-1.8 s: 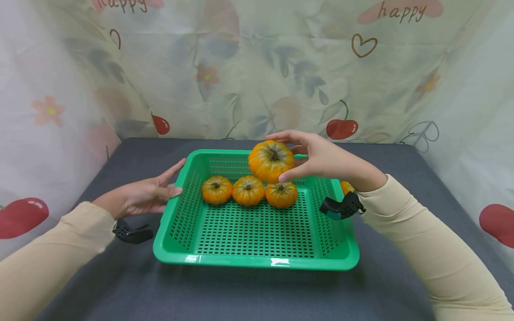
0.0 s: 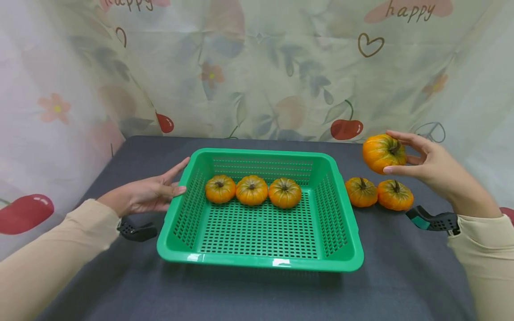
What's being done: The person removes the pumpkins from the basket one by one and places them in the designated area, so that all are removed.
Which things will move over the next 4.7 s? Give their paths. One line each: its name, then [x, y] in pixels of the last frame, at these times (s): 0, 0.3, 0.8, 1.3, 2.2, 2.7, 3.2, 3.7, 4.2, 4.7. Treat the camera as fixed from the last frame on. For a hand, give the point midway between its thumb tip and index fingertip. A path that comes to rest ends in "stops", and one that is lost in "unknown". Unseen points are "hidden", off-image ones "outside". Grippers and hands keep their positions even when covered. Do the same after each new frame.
small orange pumpkin: [384, 153] [395, 160] [418, 165] [428, 175] [431, 194] [430, 199] stops
right hand: [380, 150] [390, 156] [408, 159] [420, 168] [428, 188] [425, 191] stops

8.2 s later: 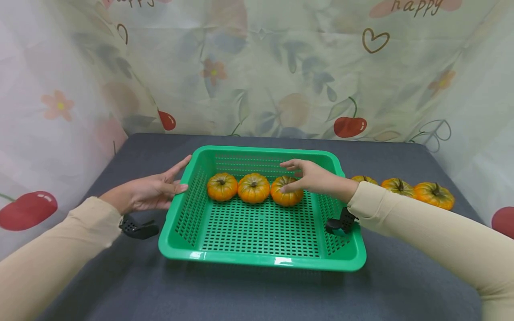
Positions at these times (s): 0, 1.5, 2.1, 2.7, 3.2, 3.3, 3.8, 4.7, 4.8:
small orange pumpkin: [287, 192] [286, 194] [286, 185] [295, 170] [312, 160] [317, 159] [340, 158] [376, 171] [378, 174]
right hand: [279, 176] [279, 191] [279, 183] [288, 168] [304, 155] [307, 153] [332, 152] [369, 165] [371, 167]

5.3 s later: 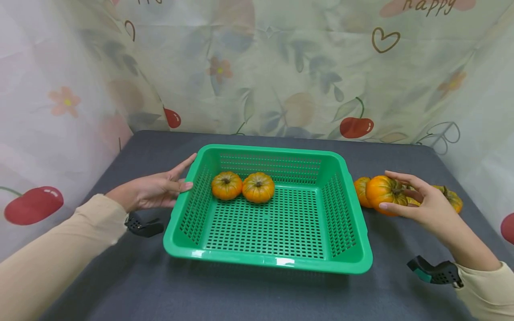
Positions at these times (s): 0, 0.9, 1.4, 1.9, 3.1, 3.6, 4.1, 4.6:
small orange pumpkin: [386, 195] [381, 217] [382, 218] [382, 222] stops
right hand: [378, 185] [370, 207] [369, 208] [370, 212] [368, 214] [368, 214] [368, 214] [373, 213]

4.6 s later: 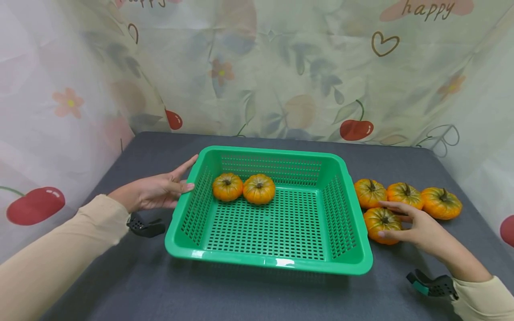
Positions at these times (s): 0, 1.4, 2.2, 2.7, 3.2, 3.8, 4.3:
right hand: [374, 214] [375, 184] [330, 162] [292, 172] [269, 175] [259, 175] [257, 182]

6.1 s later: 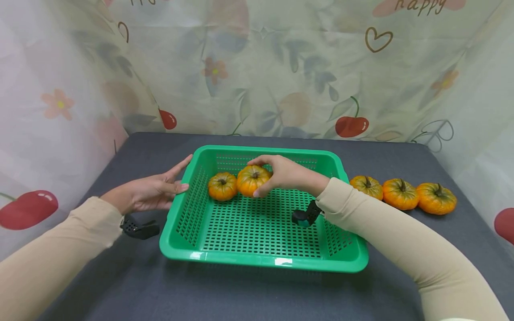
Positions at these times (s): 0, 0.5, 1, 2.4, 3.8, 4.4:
small orange pumpkin: [254, 181] [261, 171] [277, 162] [360, 157] [420, 194] [420, 216]
right hand: [251, 179] [257, 171] [273, 160] [354, 154] [409, 184] [411, 205]

